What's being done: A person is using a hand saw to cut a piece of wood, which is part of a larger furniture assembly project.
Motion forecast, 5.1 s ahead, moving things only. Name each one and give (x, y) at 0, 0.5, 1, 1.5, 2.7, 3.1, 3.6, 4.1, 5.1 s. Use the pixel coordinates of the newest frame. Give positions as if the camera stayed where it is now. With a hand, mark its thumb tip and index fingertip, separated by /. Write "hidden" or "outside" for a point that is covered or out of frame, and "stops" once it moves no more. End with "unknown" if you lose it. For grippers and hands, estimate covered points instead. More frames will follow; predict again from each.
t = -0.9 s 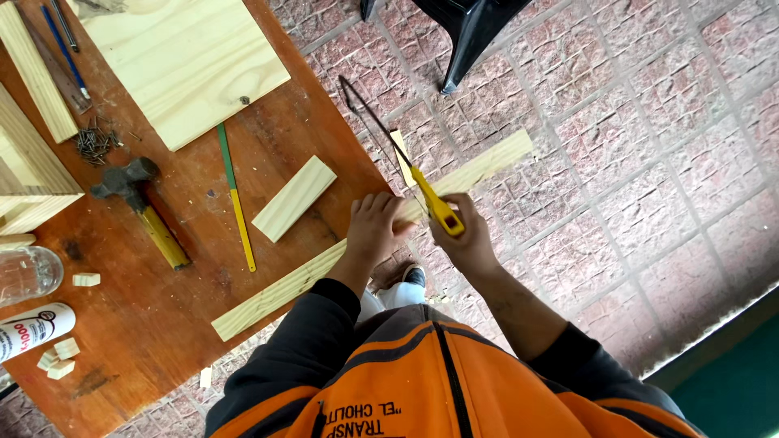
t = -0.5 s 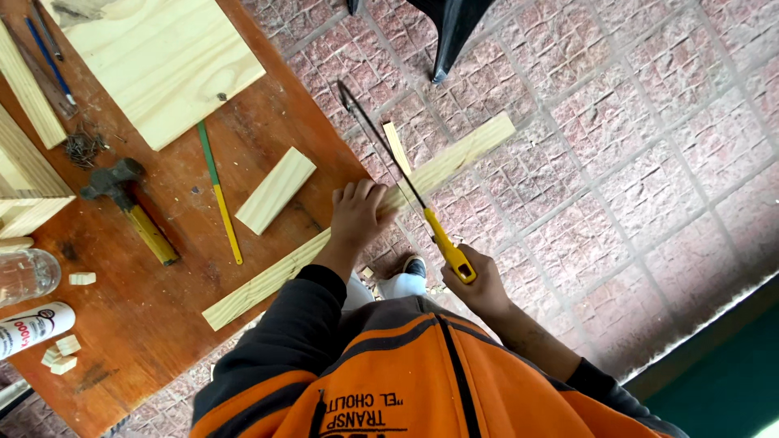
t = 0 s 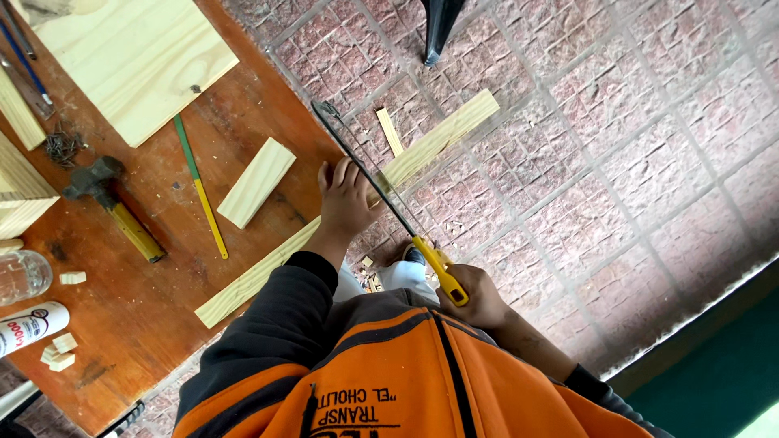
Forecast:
hacksaw with yellow handle: (393, 209) (393, 204) (411, 199) (409, 190) (400, 183) (390, 153) (407, 187) (417, 200) (406, 182)
right hand: (439, 288)/(445, 281) (435, 287)/(440, 288) (450, 278)/(452, 284) (451, 268)/(454, 282) (439, 266)/(444, 276) (431, 250)/(435, 262) (444, 271)/(445, 277) (456, 277)/(459, 290) (439, 260)/(443, 272)

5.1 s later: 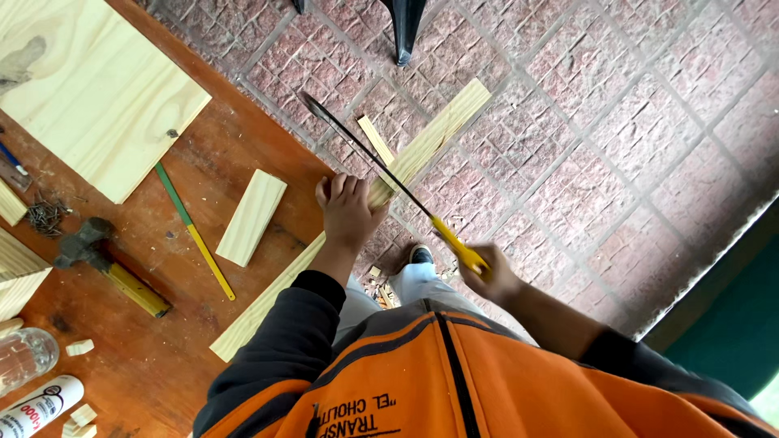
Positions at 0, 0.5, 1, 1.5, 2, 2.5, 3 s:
hacksaw with yellow handle: (404, 192) (412, 193) (339, 126) (389, 173) (406, 176) (333, 129) (445, 51)
right hand: (452, 266)/(458, 277) (477, 266)/(484, 237) (360, 152)/(360, 138) (438, 219)/(435, 198) (466, 228)/(465, 200) (371, 180)/(366, 160) (483, 126)/(492, 88)

